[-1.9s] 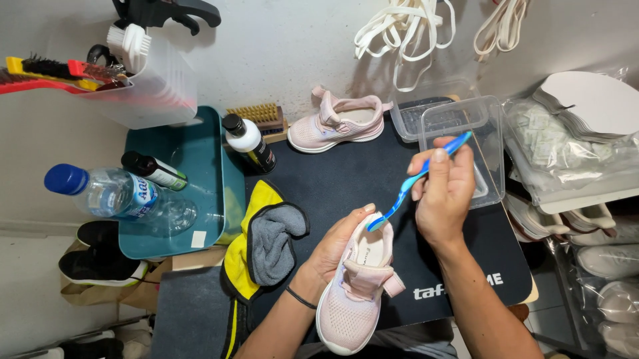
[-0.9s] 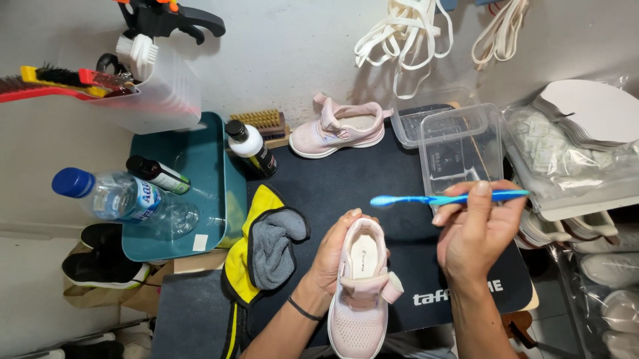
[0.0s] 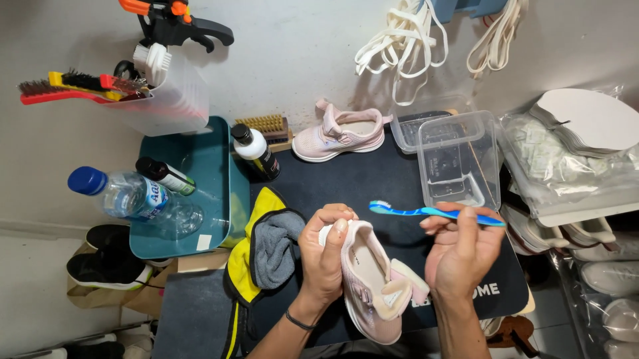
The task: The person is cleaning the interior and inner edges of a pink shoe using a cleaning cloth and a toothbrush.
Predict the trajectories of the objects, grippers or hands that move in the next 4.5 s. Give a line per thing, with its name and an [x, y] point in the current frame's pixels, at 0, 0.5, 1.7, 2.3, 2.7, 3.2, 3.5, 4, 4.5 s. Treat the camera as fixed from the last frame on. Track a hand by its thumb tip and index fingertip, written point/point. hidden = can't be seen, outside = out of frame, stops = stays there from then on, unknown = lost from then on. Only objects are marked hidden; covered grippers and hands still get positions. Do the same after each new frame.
pink child's sneaker: [370, 282] [369, 286] [347, 270] [348, 295] [349, 290] [351, 295] [352, 293] [360, 295] [364, 295]
blue toothbrush: [436, 211] [459, 212] [512, 224] [443, 194] [429, 194] [440, 190] [436, 205] stops
left hand: [343, 223]/[351, 223] [340, 220]/[348, 224] [355, 196]/[363, 209] [376, 222]/[383, 234] [372, 216]/[377, 232] stops
right hand: [469, 210]/[472, 212] [491, 211]/[500, 218] [546, 230]/[552, 238] [481, 176]/[477, 172] [461, 173]/[455, 174] [478, 178]/[475, 182] [475, 184]/[473, 181] [460, 178]/[461, 174] [465, 179]/[463, 173]

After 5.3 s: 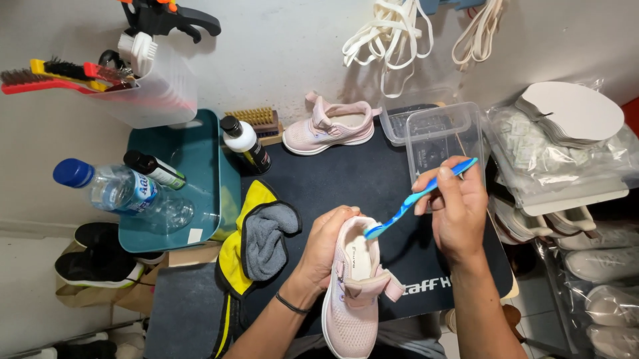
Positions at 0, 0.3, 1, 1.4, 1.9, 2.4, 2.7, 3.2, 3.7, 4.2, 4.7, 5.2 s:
pink child's sneaker: [353, 288] [357, 289] [353, 291] [345, 292] [342, 286] [359, 285] [360, 284] [366, 287] [379, 279] [379, 273] [373, 264] [373, 263]
blue toothbrush: [416, 196] [423, 194] [407, 192] [433, 170] [422, 174] [434, 197] [432, 204] [435, 205] [432, 213] [418, 215] [412, 210] [418, 210]
left hand: [358, 211]/[364, 224] [359, 213]/[365, 226] [361, 215]/[364, 228] [367, 222]/[365, 233] [354, 213]/[360, 225] [345, 208]/[352, 220] [335, 209]/[342, 217] [337, 216]/[346, 222] [336, 213]/[349, 224] [332, 212]/[344, 220] [325, 207]/[336, 213] [323, 207]/[336, 211]
right hand: [444, 169]/[445, 164] [460, 165]/[462, 163] [422, 165]/[429, 159] [471, 141]/[472, 134] [460, 156]/[459, 158] [475, 185]/[470, 191] [471, 191]/[467, 195] [470, 193]/[465, 195] [463, 216]/[466, 220] [450, 218]/[450, 218] [442, 217]/[448, 221] [447, 220]/[456, 223]

